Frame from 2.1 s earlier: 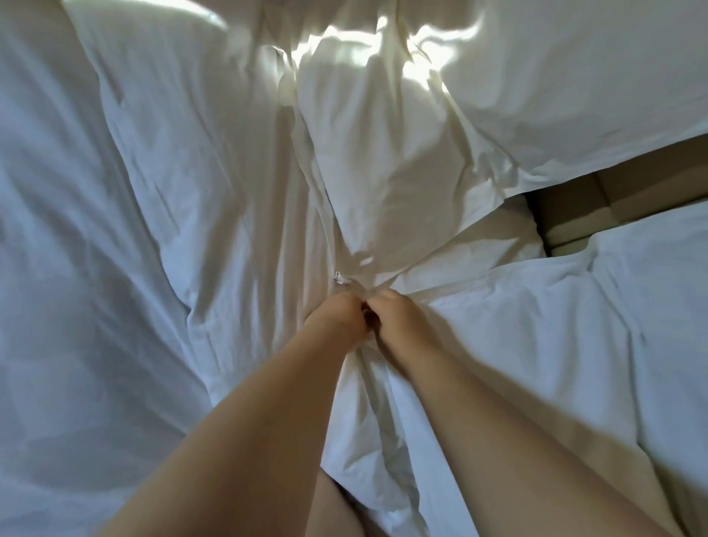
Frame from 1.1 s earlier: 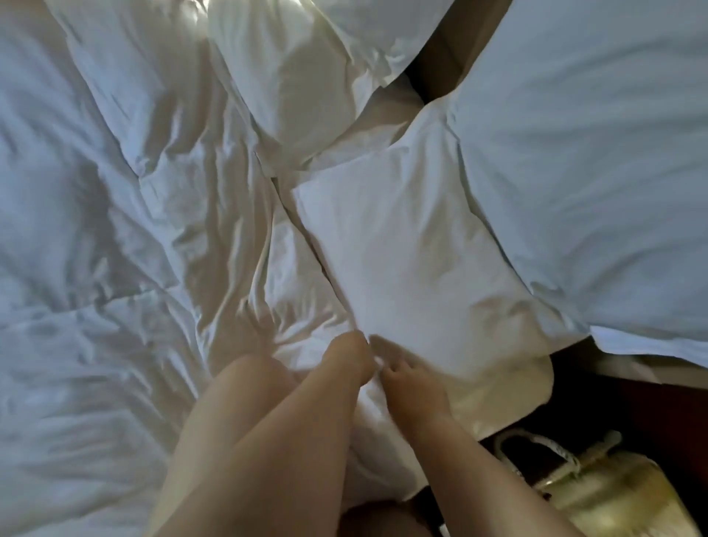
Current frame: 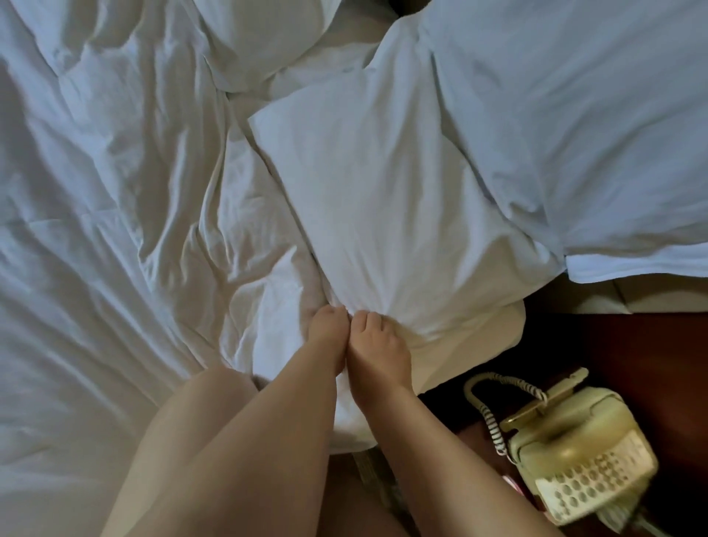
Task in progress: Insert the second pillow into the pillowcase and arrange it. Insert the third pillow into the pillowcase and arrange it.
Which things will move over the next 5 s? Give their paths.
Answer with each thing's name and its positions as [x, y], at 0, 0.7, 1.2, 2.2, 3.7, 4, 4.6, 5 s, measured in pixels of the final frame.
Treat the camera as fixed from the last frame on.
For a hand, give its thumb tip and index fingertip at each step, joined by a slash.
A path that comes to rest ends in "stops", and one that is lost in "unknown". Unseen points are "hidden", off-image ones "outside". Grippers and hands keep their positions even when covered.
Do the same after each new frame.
white pillow: [387, 205] [384, 228] [384, 228] hidden hidden hidden hidden hidden
left hand: [341, 308]/[350, 315] [309, 374]/[323, 357] outside unknown
right hand: [361, 367]/[362, 346] [380, 388]/[368, 357] unknown

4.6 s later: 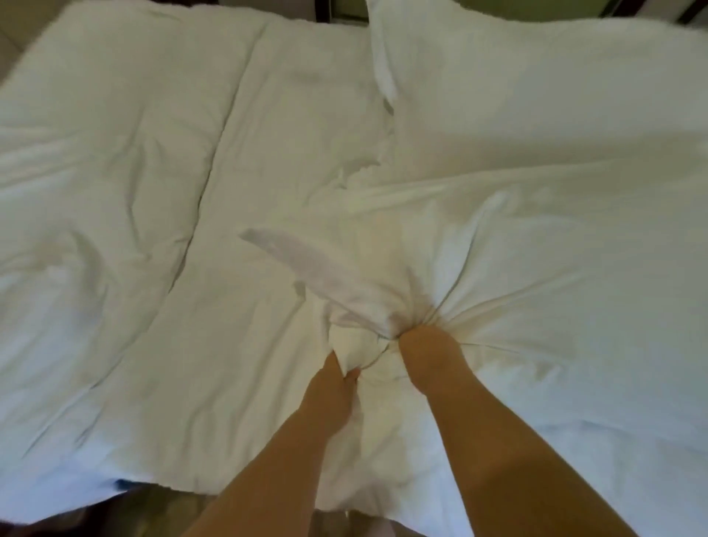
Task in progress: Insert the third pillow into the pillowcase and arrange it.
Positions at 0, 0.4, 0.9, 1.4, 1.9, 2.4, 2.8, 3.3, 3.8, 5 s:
white pillow: [520, 304] outside outside [203, 409] outside hidden hidden hidden hidden hidden
left hand: [355, 368]/[338, 346] outside outside [201, 480]/[208, 497] [66, 317]/[93, 350] unknown
right hand: [415, 345]/[408, 339] [273, 528]/[267, 507] outside [185, 492]/[155, 454] [105, 314]/[100, 291] unknown

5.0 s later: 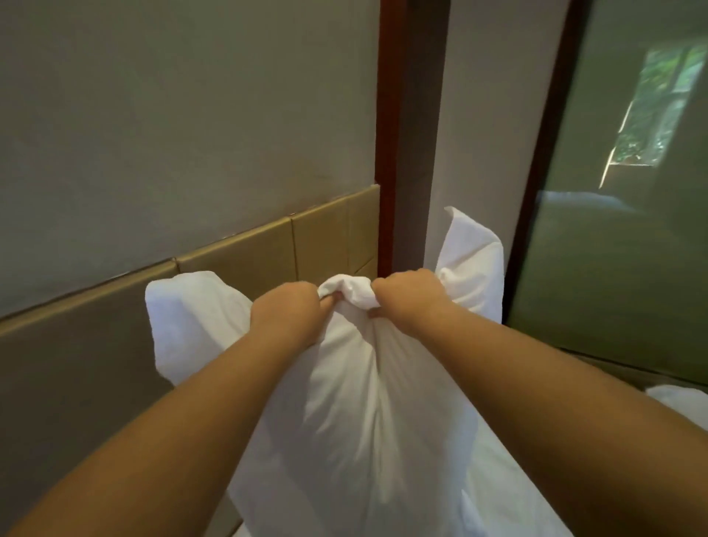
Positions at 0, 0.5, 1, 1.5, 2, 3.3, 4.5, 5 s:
white pillow: [365, 410] [394, 305] [403, 325] [368, 314] [361, 311] [367, 315] [360, 308] [365, 307]
left hand: [335, 285]/[316, 301] [376, 209]/[369, 228] [399, 258]/[394, 263] [350, 265]/[339, 270] [351, 252]/[350, 248] [315, 286]/[310, 276] [354, 245]/[354, 235] [365, 249]/[371, 249]
right hand: [366, 307]/[377, 294] [403, 215]/[406, 200] [400, 261]/[400, 262] [372, 256]/[365, 245] [354, 256]/[350, 260] [355, 262]/[347, 248] [367, 249]/[361, 243] [373, 244]/[362, 242]

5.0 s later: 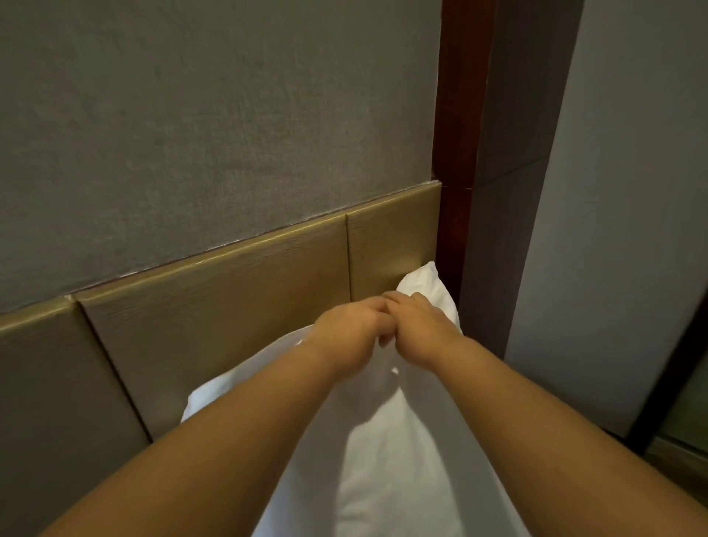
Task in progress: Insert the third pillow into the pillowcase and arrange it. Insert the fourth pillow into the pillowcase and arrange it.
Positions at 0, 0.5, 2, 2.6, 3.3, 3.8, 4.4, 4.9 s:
white pillow: [382, 432] [361, 412] [377, 502] stops
left hand: [371, 341]/[386, 344] [328, 306]/[337, 272] unknown
right hand: [395, 326]/[372, 313] [379, 299]/[374, 261] unknown

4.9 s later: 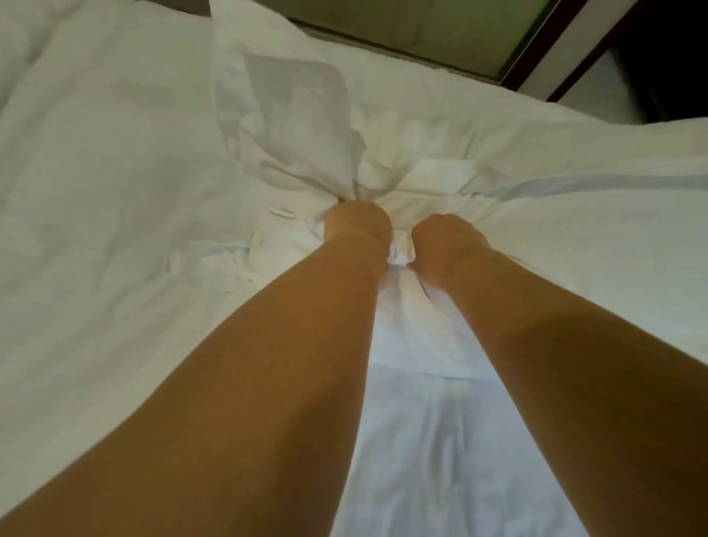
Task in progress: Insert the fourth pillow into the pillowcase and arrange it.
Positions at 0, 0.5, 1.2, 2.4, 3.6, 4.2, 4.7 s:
white pillow: [454, 244] outside outside [347, 485] hidden hidden hidden
left hand: [377, 244]/[370, 231] outside unknown
right hand: [418, 248]/[420, 237] outside unknown

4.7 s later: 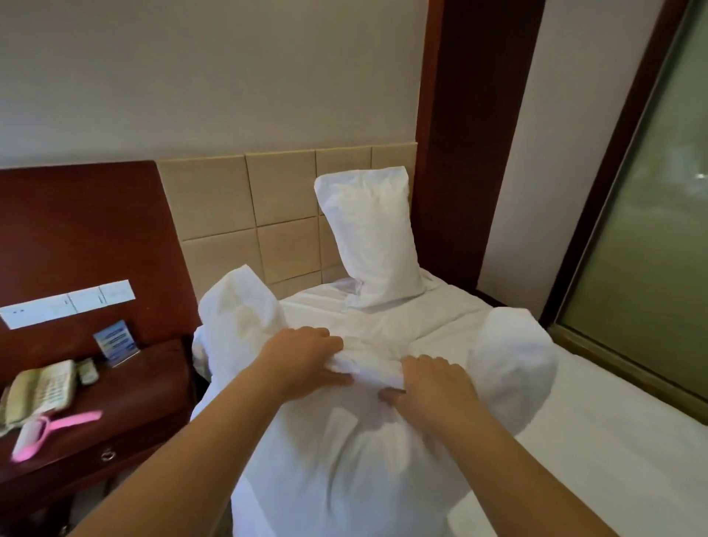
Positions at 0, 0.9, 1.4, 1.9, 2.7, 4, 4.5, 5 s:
white pillow: [365, 443] [205, 220] [243, 246] [252, 225] [243, 222] [251, 224] [256, 208] [243, 207]
left hand: [351, 373]/[333, 354] [182, 149]/[179, 156] [229, 216]/[226, 222] [244, 193]/[243, 196] [261, 203]/[259, 198] [275, 203]/[274, 201] [272, 173]/[272, 170] [231, 188]/[231, 184]
right hand: [386, 385]/[403, 365] [246, 165]/[240, 163] [270, 234]/[264, 227] [281, 202]/[273, 197] [276, 201]/[274, 199] [290, 201]/[292, 198] [293, 169]/[292, 163] [231, 182]/[231, 180]

